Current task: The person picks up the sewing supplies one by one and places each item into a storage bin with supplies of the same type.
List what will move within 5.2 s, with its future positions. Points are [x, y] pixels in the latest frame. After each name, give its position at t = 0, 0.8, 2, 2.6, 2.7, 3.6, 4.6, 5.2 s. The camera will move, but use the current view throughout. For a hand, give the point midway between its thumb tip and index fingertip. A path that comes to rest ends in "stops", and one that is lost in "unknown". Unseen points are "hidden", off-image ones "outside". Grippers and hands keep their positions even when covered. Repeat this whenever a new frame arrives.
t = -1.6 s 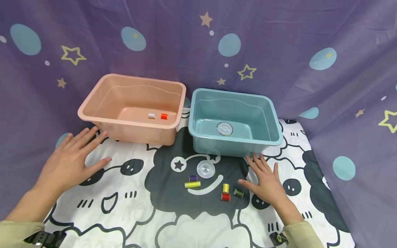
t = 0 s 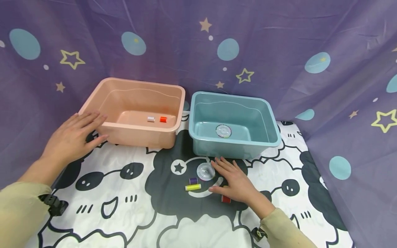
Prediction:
right hand: [207, 175] [188, 178] [186, 178] [186, 179] [185, 179] [184, 181] [185, 178] [186, 177]

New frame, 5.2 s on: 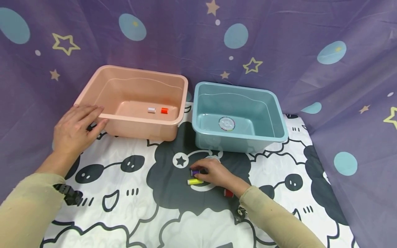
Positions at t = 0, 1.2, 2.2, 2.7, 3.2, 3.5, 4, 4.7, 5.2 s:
purple thread spool: [195, 172] [182, 155] [161, 106] [151, 96] [146, 95] [146, 94] [144, 99] [159, 120] [159, 120]
right hand: [188, 172] [175, 155] [153, 106] [144, 95] [141, 93] [141, 93] [139, 98] [143, 95] [150, 94]

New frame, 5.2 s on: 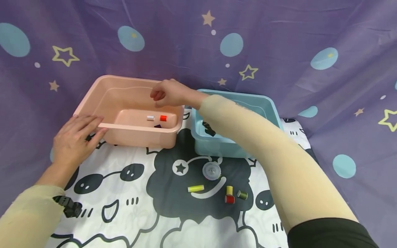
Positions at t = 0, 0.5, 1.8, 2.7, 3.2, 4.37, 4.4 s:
right hand: [148, 102] [156, 106] [177, 158] [187, 179] [190, 183] [191, 188] [191, 188]

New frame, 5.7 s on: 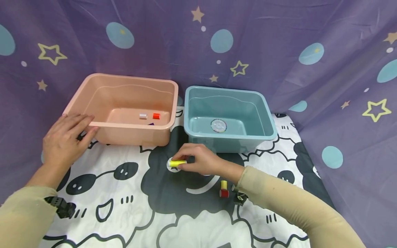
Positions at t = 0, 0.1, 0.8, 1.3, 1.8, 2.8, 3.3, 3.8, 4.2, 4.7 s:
long neon yellow thread spool: [177, 163] [176, 160] [167, 135] [160, 117] [150, 107] [142, 94] [142, 91] [146, 92] [149, 95] [154, 99]
right hand: [171, 165] [170, 162] [161, 135] [157, 118] [147, 107] [141, 95] [142, 92] [147, 93] [151, 96] [156, 100]

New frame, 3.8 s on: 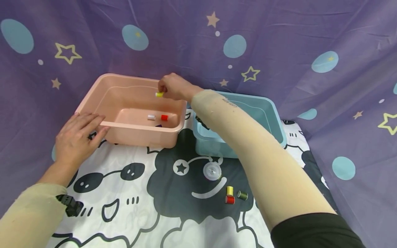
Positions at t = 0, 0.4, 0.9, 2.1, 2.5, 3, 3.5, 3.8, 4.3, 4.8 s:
long neon yellow thread spool: [160, 94] [163, 97] [168, 101] [166, 123] [166, 123] hidden hidden hidden hidden hidden
right hand: [158, 94] [162, 97] [166, 102] unknown

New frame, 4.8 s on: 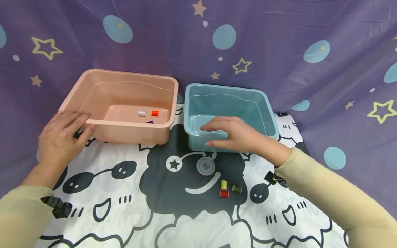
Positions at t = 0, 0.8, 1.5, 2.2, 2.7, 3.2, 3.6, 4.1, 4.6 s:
right hand: [199, 138] [208, 157] [210, 169] [215, 174] [217, 179] [217, 183] [217, 185] [216, 186] [217, 178]

